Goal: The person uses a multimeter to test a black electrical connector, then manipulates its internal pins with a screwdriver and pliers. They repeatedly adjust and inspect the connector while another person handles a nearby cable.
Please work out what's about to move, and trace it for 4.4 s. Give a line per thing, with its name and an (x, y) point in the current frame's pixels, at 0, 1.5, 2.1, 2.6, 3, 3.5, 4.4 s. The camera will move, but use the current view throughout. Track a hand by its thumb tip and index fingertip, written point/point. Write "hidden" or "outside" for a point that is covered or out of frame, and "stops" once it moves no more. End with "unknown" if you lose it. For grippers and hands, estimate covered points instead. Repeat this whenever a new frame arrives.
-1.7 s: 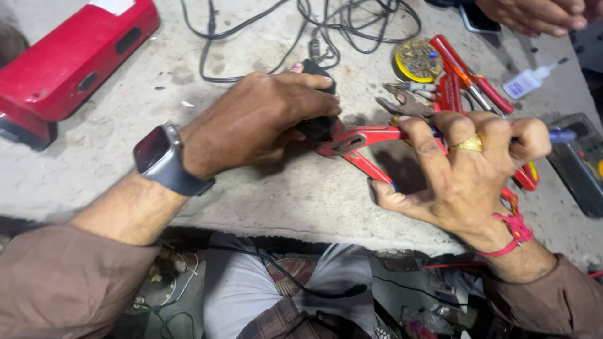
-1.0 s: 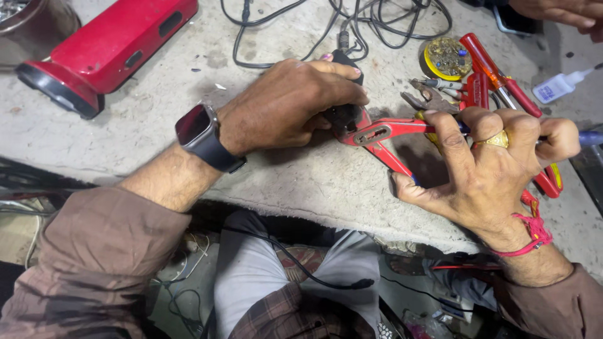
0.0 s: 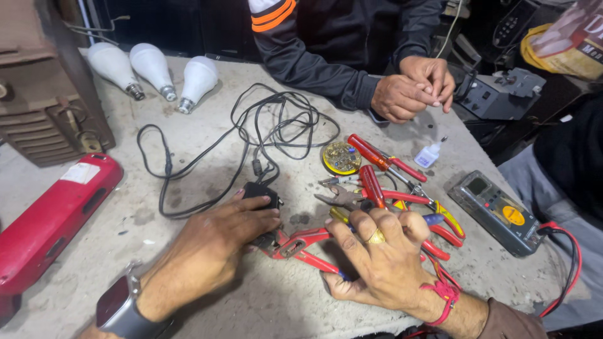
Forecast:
left hand: (241, 239)/(275, 219) (245, 248)/(276, 226) (235, 250)/(275, 220) (241, 248)/(277, 222) (242, 248)/(278, 222) (243, 251)/(279, 221) (239, 253)/(283, 224)

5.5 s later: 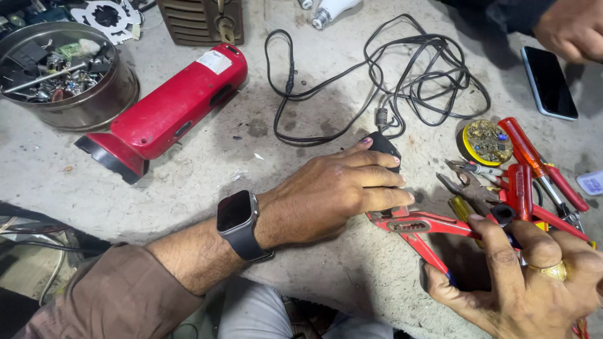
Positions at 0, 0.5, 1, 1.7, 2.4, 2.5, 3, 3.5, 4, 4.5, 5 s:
black power adapter with cable: (383, 169) (383, 170) (383, 168) (385, 171) (383, 170) (383, 170) (383, 168) (377, 180) stops
left hand: (356, 199)/(409, 198) (361, 201)/(411, 199) (360, 202)/(410, 197) (350, 204)/(411, 199) (355, 209)/(408, 201) (354, 210)/(409, 202) (357, 220)/(413, 192) (413, 73)/(396, 3) (445, 124)/(441, 107) (378, 91)/(358, 79) (396, 126)/(381, 118)
right hand: (434, 258)/(484, 225) (438, 256)/(485, 219) (437, 256)/(486, 218) (432, 263)/(486, 221) (432, 265)/(483, 227) (434, 266)/(482, 228) (431, 260)/(480, 217) (432, 261)/(478, 214) (430, 265)/(480, 216) (431, 262)/(477, 216) (434, 267)/(484, 224)

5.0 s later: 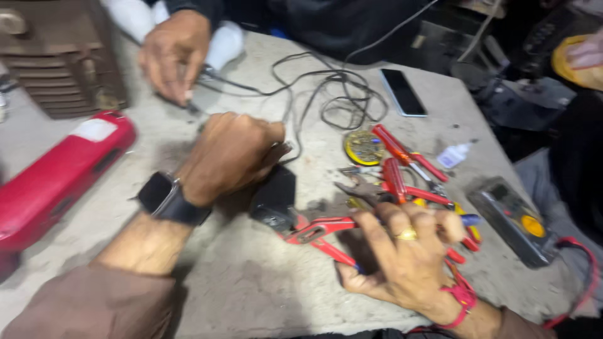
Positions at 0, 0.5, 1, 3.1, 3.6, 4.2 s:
left hand: (280, 151)/(266, 147) (301, 164)/(281, 158) (292, 194)/(287, 185) (234, 65)/(235, 34) (251, 154)/(249, 143) (281, 232)/(285, 188)

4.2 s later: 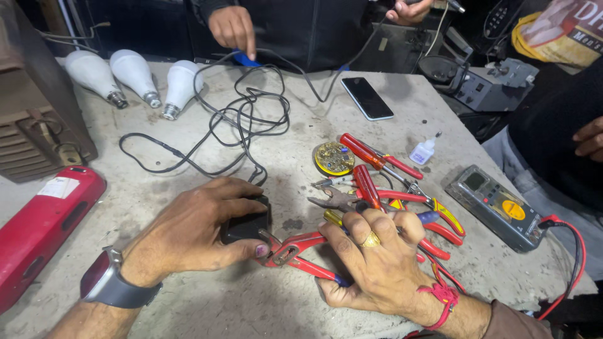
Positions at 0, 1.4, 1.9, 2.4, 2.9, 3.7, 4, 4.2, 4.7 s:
black power adapter with cable: (247, 221) (247, 224) (249, 225) (255, 233) stops
red and blue water pump pliers: (316, 254) (313, 252) (312, 251) (319, 253) (323, 250) (323, 247) (323, 248) (321, 252) (328, 248)
left hand: (256, 256)/(257, 211) (264, 254)/(257, 211) (262, 250)/(250, 220) (236, 267)/(274, 218) (247, 263)/(277, 220) (253, 264)/(283, 224) (251, 264)/(282, 223) (251, 264)/(281, 221) (253, 255)/(275, 210)
right hand: (322, 276)/(327, 226) (317, 272)/(326, 221) (321, 269)/(334, 220) (331, 277)/(342, 225) (338, 268)/(345, 219) (336, 267)/(347, 218) (335, 272)/(349, 219) (334, 256)/(342, 213) (354, 220)/(357, 202)

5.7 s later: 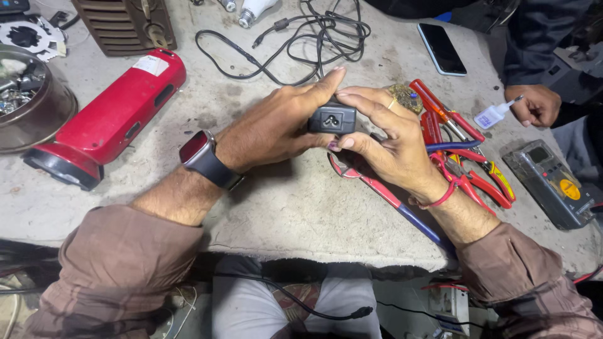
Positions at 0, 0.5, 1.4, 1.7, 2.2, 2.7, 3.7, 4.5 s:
black power adapter with cable: (333, 117) (344, 128) (350, 134) (362, 114) (359, 124) (360, 127) stops
left hand: (337, 148)/(342, 67) (346, 156)/(347, 79) (356, 162)/(344, 104) (359, 146)/(350, 98) (356, 151)/(349, 111) (353, 152)/(349, 118) (344, 151)/(346, 121) (348, 152)/(347, 121)
right hand: (338, 142)/(340, 97) (358, 146)/(353, 108) (362, 143)/(358, 112) (382, 127)/(375, 100) (377, 136)/(373, 106) (376, 141)/(374, 109) stops

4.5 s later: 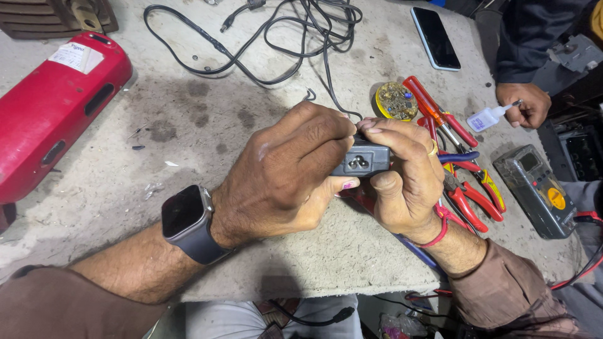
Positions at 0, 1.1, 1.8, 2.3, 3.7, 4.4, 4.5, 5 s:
black power adapter with cable: (361, 158) (379, 112) (408, 122) (400, 129) (398, 142) (382, 139) (385, 141) (393, 136)
left hand: (344, 183)/(345, 150) (346, 163)/(341, 90) (409, 151)/(421, 100) (398, 155)/(417, 107) (389, 155)/(411, 119) (363, 151)/(387, 112) (374, 151)/(394, 112) (383, 158)/(398, 95)
right hand: (380, 178)/(375, 131) (445, 90)/(402, 85) (426, 141)/(422, 98) (412, 153)/(411, 103) (392, 162)/(415, 118) (367, 169)/(406, 121) (369, 171)/(406, 123) (392, 164)/(411, 118)

